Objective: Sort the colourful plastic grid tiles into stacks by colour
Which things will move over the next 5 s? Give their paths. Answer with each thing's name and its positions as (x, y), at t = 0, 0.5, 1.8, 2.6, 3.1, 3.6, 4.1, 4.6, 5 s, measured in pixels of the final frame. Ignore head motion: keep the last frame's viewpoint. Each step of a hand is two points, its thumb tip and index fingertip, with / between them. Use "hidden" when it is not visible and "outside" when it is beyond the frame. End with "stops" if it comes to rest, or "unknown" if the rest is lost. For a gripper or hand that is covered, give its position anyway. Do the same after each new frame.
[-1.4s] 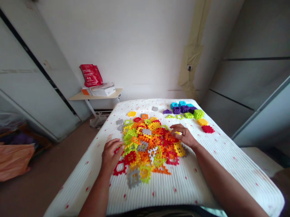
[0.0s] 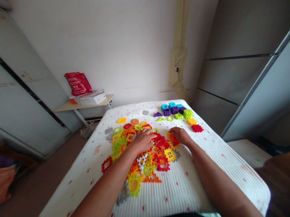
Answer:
pile of mixed colourful tiles: (141, 151) (141, 152) (141, 154) (141, 154) (141, 154) (141, 154) (141, 155) stops
left hand: (152, 142)/(157, 138) (140, 141)/(141, 142) (144, 140)/(143, 145) unknown
right hand: (175, 133)/(168, 134) (171, 135)/(166, 136) (159, 143)/(164, 147) (170, 134)/(167, 134) (178, 133)/(175, 133) (172, 134)/(167, 131) (168, 136)/(164, 138) stops

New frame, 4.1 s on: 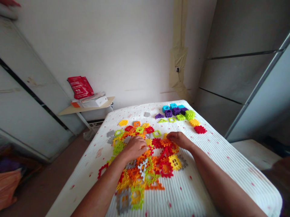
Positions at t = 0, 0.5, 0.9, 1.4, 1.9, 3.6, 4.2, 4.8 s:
pile of mixed colourful tiles: (143, 158) (142, 159) (142, 160) (142, 160) (140, 156) (135, 152) (140, 152) (142, 144)
grey square grid tile: (124, 202) (124, 202) hidden hidden hidden outside hidden hidden
left hand: (147, 148)/(147, 150) (141, 139)/(145, 136) (137, 136)/(140, 135) (125, 134)/(129, 132) (95, 130)/(100, 127) (86, 216)/outside (117, 166)/(118, 153) (128, 172)/(127, 151)
right hand: (170, 139)/(166, 140) (171, 139)/(166, 140) (171, 138)/(167, 139) outside outside/(123, 213) (139, 176)/(133, 175) (162, 166)/(155, 158) (147, 169)/(140, 163)

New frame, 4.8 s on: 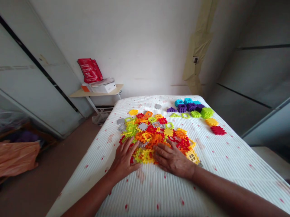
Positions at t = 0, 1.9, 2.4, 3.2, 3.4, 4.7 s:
pile of mixed colourful tiles: (154, 137) (144, 138) (140, 140) (143, 142) stops
yellow toothed tile: (169, 132) (169, 132) (169, 132) hidden hidden (183, 140)
left hand: (139, 163)/(138, 142) (114, 127)/(113, 125) (116, 127)/(116, 125) (117, 129)/(117, 127) (117, 129)/(116, 127) (115, 129)/(112, 127)
right hand: (160, 164)/(153, 156) (172, 130)/(176, 122) (157, 146)/(160, 133) (157, 127)/(158, 125) (158, 126)/(157, 125) (185, 146)/(182, 137)

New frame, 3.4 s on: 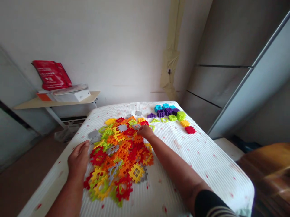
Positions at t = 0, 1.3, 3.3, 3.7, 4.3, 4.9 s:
yellow toothed tile: hidden (163, 144) (186, 122) stops
right hand: (139, 134)/(139, 133) (165, 149)/(162, 141) (188, 125)/(184, 118) (173, 128)/(168, 125) (144, 134)/(143, 130) (163, 136)/(159, 134)

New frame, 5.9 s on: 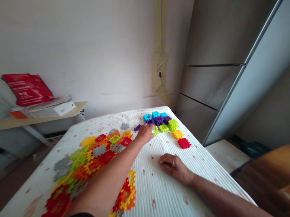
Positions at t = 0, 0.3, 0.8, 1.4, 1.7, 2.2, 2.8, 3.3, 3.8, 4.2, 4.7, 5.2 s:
lime green frame tile: hidden hidden hidden hidden (77, 154) (77, 154) (73, 156) (72, 156) (95, 137) (145, 132) (152, 131) (151, 133)
left hand: (152, 134)/(154, 128) (155, 135)/(156, 130) (155, 135)/(155, 134) (102, 150)/(107, 148) (26, 201)/(32, 196) (15, 206)/(25, 200) (11, 207)/(25, 198) (12, 207)/(23, 199) (15, 206)/(23, 199) (14, 205)/(22, 201) stops
right hand: (163, 165)/(159, 166) (164, 165)/(160, 167) (162, 164)/(160, 167) (161, 166)/(160, 168) (146, 157)/(145, 156) (102, 152)/(97, 152) (69, 161)/(72, 156) (67, 161)/(75, 151) (97, 143)/(96, 133) (146, 136)/(145, 126) (154, 135)/(155, 124) (157, 135)/(153, 124)

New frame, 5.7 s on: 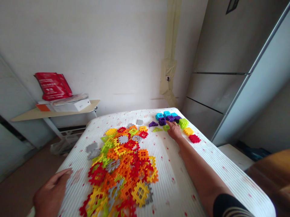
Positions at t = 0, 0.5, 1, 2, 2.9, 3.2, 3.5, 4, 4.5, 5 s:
lime green frame tile: hidden hidden hidden (150, 130) (152, 126) (166, 125) stops
right hand: (170, 130)/(166, 122) (168, 131)/(166, 124) (167, 130)/(165, 124) (149, 131)/(147, 126) (152, 128)/(155, 121) (167, 127)/(171, 122) (166, 128)/(170, 125) (166, 127)/(170, 125) (156, 133)/(155, 132) (153, 137)/(153, 139)

